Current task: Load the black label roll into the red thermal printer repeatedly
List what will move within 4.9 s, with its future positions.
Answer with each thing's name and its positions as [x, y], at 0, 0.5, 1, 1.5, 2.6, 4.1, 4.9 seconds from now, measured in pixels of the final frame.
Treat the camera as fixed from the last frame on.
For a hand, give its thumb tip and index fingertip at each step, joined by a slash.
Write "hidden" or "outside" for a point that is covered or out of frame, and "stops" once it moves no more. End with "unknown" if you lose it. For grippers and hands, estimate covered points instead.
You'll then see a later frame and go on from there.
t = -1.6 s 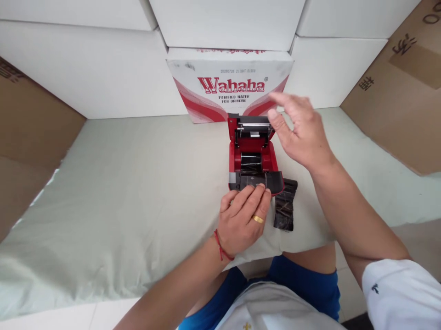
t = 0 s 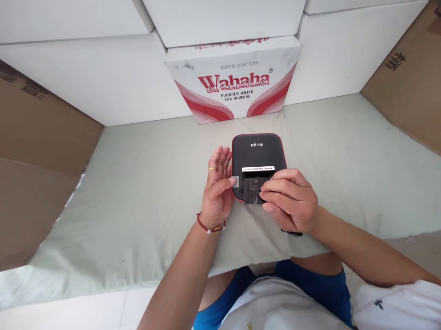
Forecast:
black label roll with white core: [255, 166] [255, 166] [252, 162] [301, 157] [330, 180] stops
black label roll with white core: [295, 232] [295, 232] [295, 232] [295, 232] [299, 195] [255, 166] hidden
left hand: [232, 175]/[223, 146] [236, 174]/[211, 145] [235, 176]/[229, 152] [236, 175]/[230, 154] [235, 175]/[233, 156] [267, 206]/[284, 195] [261, 202]/[281, 196]
right hand: [265, 205]/[254, 204] [262, 208]/[257, 208] [261, 162]/[258, 159] [300, 159]/[298, 150] [300, 197]/[286, 183] [272, 139]/[260, 123] [283, 175]/[271, 178]

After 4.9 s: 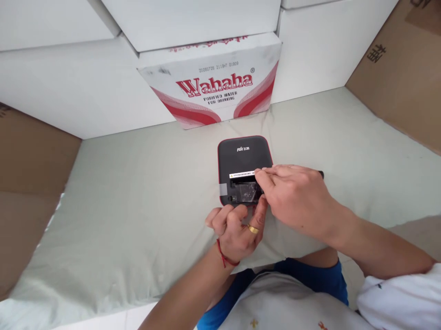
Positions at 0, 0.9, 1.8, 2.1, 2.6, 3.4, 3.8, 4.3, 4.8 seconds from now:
black label roll with white core: [321, 175] [321, 175] [321, 175] [321, 175] [321, 175] [340, 212] [255, 165] [242, 161] [241, 164]
black label roll with white core: hidden hidden [240, 170] [241, 173] [310, 182] [285, 225] stops
left hand: [252, 207]/[270, 201] [222, 185]/[208, 164] [225, 183]/[219, 158] [225, 184]/[220, 159] [224, 182]/[220, 159] [222, 185]/[218, 170] [220, 186]/[219, 176] [248, 216]/[250, 204] [251, 207]/[256, 199]
right hand: [271, 180]/[260, 183] [270, 208]/[247, 205] [249, 163]/[246, 165] [242, 162]/[241, 165] [307, 177]/[298, 169] [333, 209]/[319, 204] [253, 164]/[242, 158] [249, 160]/[242, 156] [246, 160]/[241, 157]

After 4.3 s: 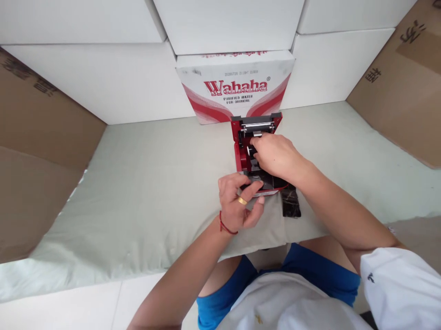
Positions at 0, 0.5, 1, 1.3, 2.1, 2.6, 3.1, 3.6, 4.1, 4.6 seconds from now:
black label roll with white core: [254, 153] [252, 156] [257, 161] [257, 161] hidden hidden hidden [256, 161] [253, 156] [319, 179]
left hand: [259, 195]/[263, 184] [261, 190]/[267, 182] [262, 193]/[270, 187] [269, 193]/[277, 186] [266, 195]/[280, 184] [238, 176]/[228, 148] [244, 175]/[228, 136] [243, 174]/[233, 140] stops
right hand: [260, 152]/[253, 150] [257, 153]/[251, 151] [274, 113]/[269, 95] [276, 143]/[261, 132] [282, 175]/[276, 179] [281, 195]/[261, 190] [282, 197]/[261, 191] [261, 153]/[254, 156] [260, 157]/[256, 152] [322, 177]/[320, 173]

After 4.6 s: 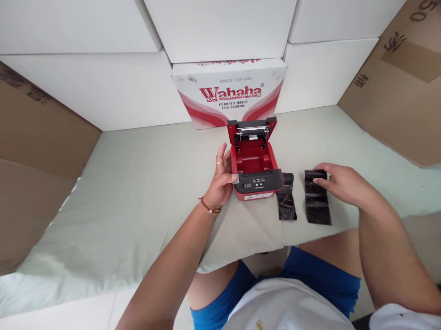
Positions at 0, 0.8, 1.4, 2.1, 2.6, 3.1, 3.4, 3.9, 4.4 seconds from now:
black label roll with white core: [287, 184] [276, 169] [252, 160] stops
left hand: [238, 177]/[228, 143] [239, 176]/[228, 143] [261, 195]/[268, 178] [265, 196]/[279, 186] [264, 195]/[278, 186] [264, 195]/[275, 188] [262, 195]/[274, 186] [236, 174]/[222, 143] [240, 176]/[222, 142]
right hand: [318, 179]/[316, 176] [281, 172]/[270, 161] [258, 159]/[254, 156] [267, 129]/[257, 125] [273, 165]/[265, 170] [270, 164]/[269, 173] [279, 172]/[269, 169] [274, 181]/[268, 183] [267, 180]/[264, 185]

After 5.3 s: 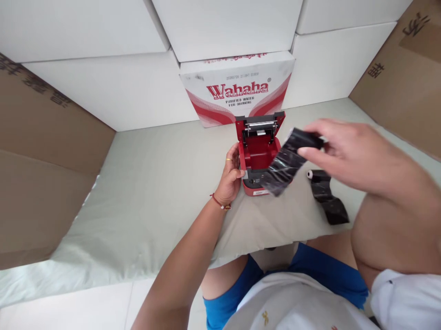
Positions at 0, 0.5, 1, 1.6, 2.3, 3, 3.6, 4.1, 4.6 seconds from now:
black label roll with white core: [319, 179] [319, 179] [320, 179] [266, 153] [257, 157] hidden hidden hidden hidden
black label roll with white core: [305, 144] [293, 154] stops
left hand: [245, 172]/[240, 144] [244, 171]/[240, 144] [244, 170]/[240, 144] [245, 169]/[241, 145] [268, 189]/[273, 182] [267, 189]/[274, 186] [269, 193]/[278, 185] [279, 246]/[302, 215] [287, 275]/[311, 231]
right hand: [299, 150]/[299, 145] [316, 158]/[309, 155] [317, 180]/[309, 174] [266, 152]/[254, 146] [257, 153]/[248, 152] [282, 165]/[269, 161] [285, 168]/[271, 163] [284, 262]/[274, 247] [297, 280]/[287, 268]

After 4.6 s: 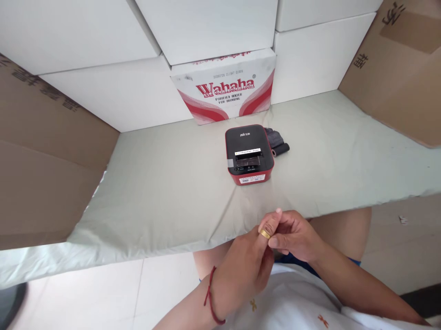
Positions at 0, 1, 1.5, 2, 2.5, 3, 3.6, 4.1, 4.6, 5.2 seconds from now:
black label roll with white core: hidden hidden hidden hidden hidden hidden [243, 148] [245, 152] [262, 139] [306, 158]
left hand: [266, 249]/[283, 207] [286, 283]/[295, 248] [277, 278]/[298, 260] [273, 265]/[288, 253] [230, 164]/[218, 137] [231, 162]/[214, 136] [198, 147]/[217, 145] [229, 162]/[221, 174] [226, 164]/[231, 169] [226, 168]/[234, 151]
right hand: [267, 246]/[263, 240] [261, 253]/[256, 241] [262, 259]/[260, 244] [255, 251]/[251, 241] [286, 156]/[281, 160] [254, 178]/[244, 165] [252, 138]/[247, 140] [246, 153]/[244, 149] [257, 143]/[254, 134] [290, 139]/[287, 140]

